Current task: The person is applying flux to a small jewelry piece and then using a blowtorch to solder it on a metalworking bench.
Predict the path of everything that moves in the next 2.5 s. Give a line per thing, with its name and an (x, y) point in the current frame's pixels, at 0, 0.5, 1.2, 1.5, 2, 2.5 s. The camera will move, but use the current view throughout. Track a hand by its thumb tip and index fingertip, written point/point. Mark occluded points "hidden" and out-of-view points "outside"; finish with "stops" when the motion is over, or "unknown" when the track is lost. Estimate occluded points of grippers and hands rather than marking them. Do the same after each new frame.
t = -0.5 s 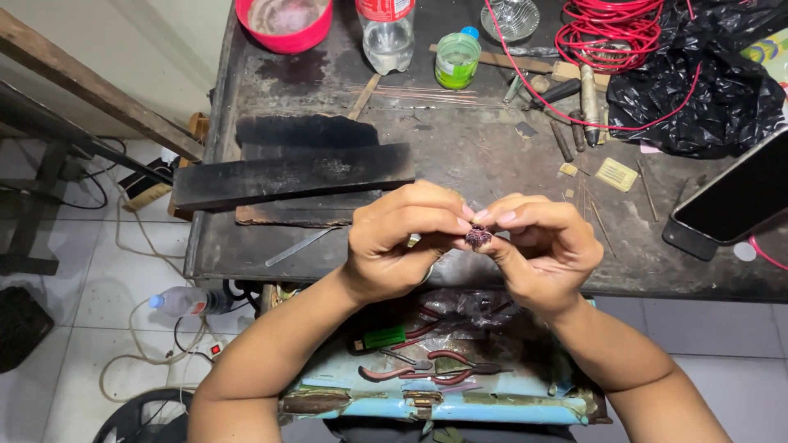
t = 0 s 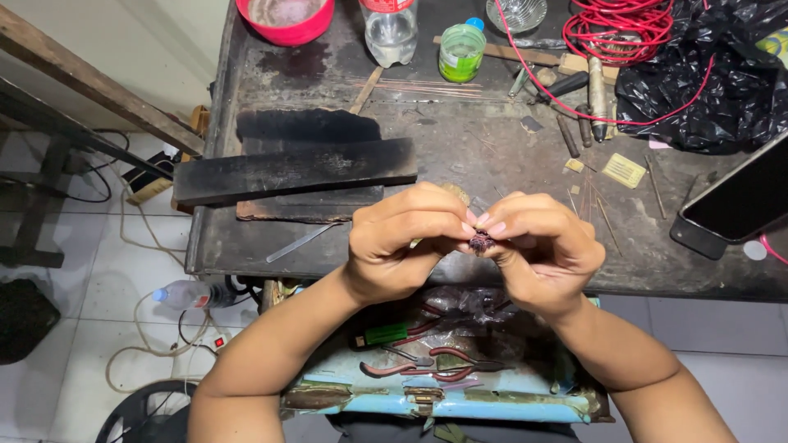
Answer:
right hand: (478, 243)/(493, 237) (478, 245)/(491, 242) (478, 242)/(492, 243) (491, 247)/(506, 228) (493, 253)/(512, 232) (484, 251)/(499, 243)

